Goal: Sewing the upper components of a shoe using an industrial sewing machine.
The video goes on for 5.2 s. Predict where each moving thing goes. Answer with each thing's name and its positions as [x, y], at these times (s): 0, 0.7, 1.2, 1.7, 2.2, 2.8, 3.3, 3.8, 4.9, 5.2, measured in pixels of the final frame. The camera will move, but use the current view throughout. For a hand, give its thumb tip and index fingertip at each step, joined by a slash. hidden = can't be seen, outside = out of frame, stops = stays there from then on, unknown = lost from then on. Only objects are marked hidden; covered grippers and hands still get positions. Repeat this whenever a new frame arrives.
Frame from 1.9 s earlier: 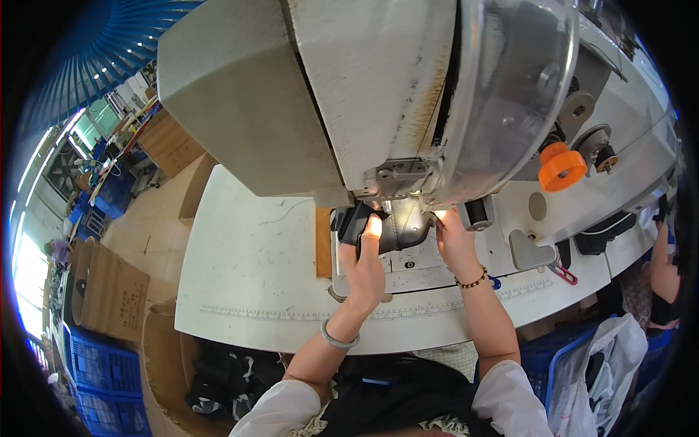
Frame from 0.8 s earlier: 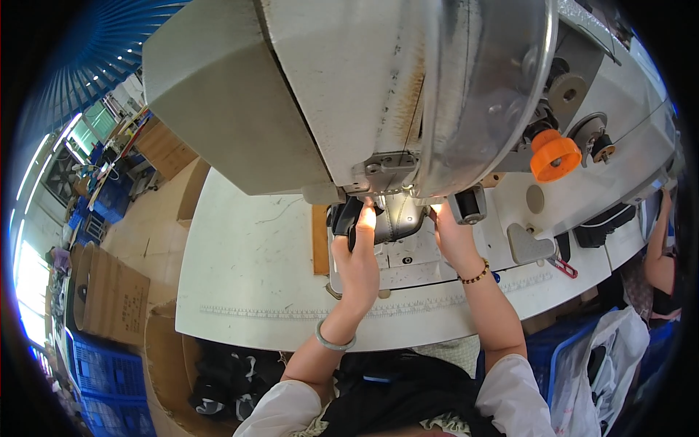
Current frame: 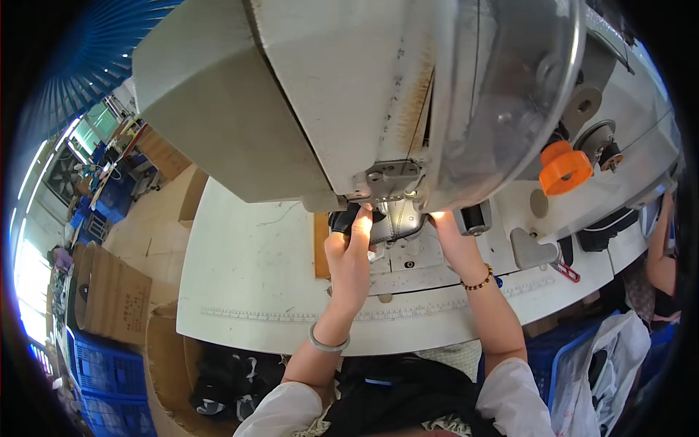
black shoe upper with white label: [371, 222] [369, 218] [363, 214] [375, 216] [377, 214] [373, 216] [374, 217] [372, 218] [352, 353] [358, 345]
blue-handled thread snips: [498, 282] [498, 282] [498, 282] [498, 282] [498, 282] [498, 282] [498, 282] [498, 282] [498, 282] [466, 279]
left hand: [361, 216]/[375, 222] [369, 220]/[374, 218] [366, 215]/[373, 213] [366, 211]/[375, 214] [364, 201]/[371, 215] [360, 196]/[373, 197] [362, 202]/[367, 198] [364, 198]/[372, 197] [332, 287]/[341, 256] [358, 271]/[359, 270]
right hand: [431, 201]/[436, 210] [430, 203]/[432, 208] [422, 208]/[430, 214] [424, 203]/[422, 196] [426, 197]/[420, 185] [424, 195]/[419, 181] [423, 194]/[423, 176] [425, 196]/[422, 178] [382, 305]/[380, 312] [464, 279]/[468, 265]

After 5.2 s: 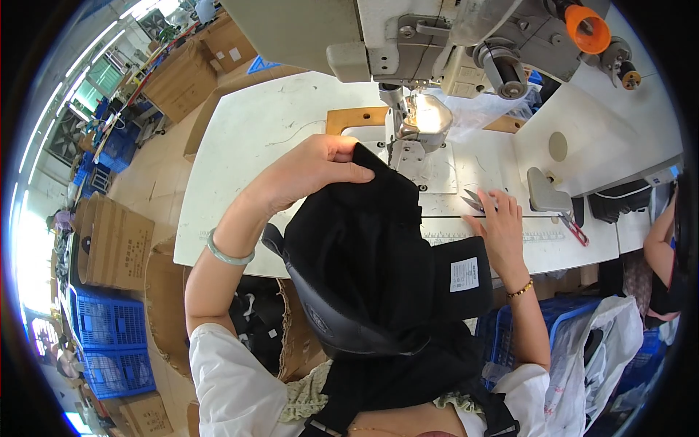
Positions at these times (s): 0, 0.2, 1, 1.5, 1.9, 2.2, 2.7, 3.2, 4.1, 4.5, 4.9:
black shoe upper with white label: [364, 260] [368, 259] [370, 260] [373, 262] [376, 261] [376, 260] [376, 262] [381, 264] [387, 249] [387, 247] [386, 243]
blue-handled thread snips: [482, 205] [485, 200] [422, 173] [450, 165] [436, 173] [450, 167] [447, 174] [451, 173] [396, 181] [383, 179] [395, 166]
left hand: [371, 175]/[370, 177] [369, 172]/[365, 177] [372, 174]/[371, 184] [373, 172]/[371, 184] [380, 172]/[381, 181] [381, 172]/[381, 181] [382, 174]/[382, 183] [386, 176]/[384, 182] [356, 198]/[358, 197] [354, 202]/[378, 183] [355, 201]/[380, 189]
right hand: [477, 211]/[482, 197] [486, 206]/[488, 193] [425, 191]/[418, 163] [440, 186]/[439, 159] [431, 192]/[431, 168] [439, 188]/[438, 164] [437, 189]/[436, 171] [433, 186]/[436, 173] [397, 209]/[407, 180] [385, 205]/[396, 176] [394, 189]/[405, 168]

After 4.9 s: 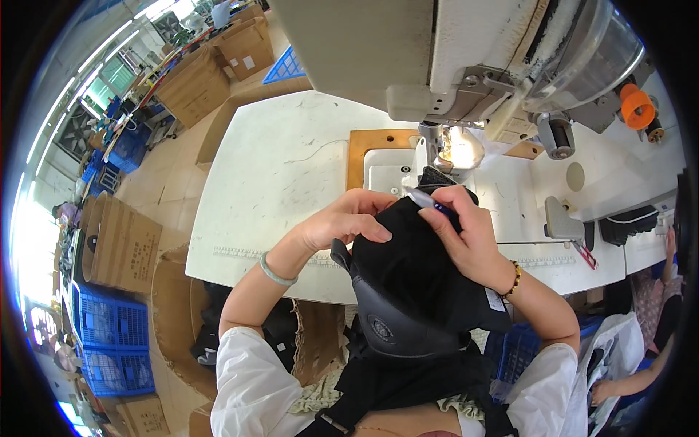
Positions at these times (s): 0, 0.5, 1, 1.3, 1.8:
black shoe upper with white label: [413, 273] [393, 270] [191, 86] hidden hidden
blue-handled thread snips: [433, 203] [478, 227] [522, 232] [513, 238] hidden
left hand: [385, 231]/[408, 218] [339, 235]/[358, 218] [149, 156]/[163, 150] [163, 248]/[168, 245] [262, 376]/[266, 378]
right hand: [424, 221]/[435, 200] [468, 237]/[478, 212] [519, 234]/[524, 219] [507, 243]/[514, 231] [468, 191]/[477, 163]

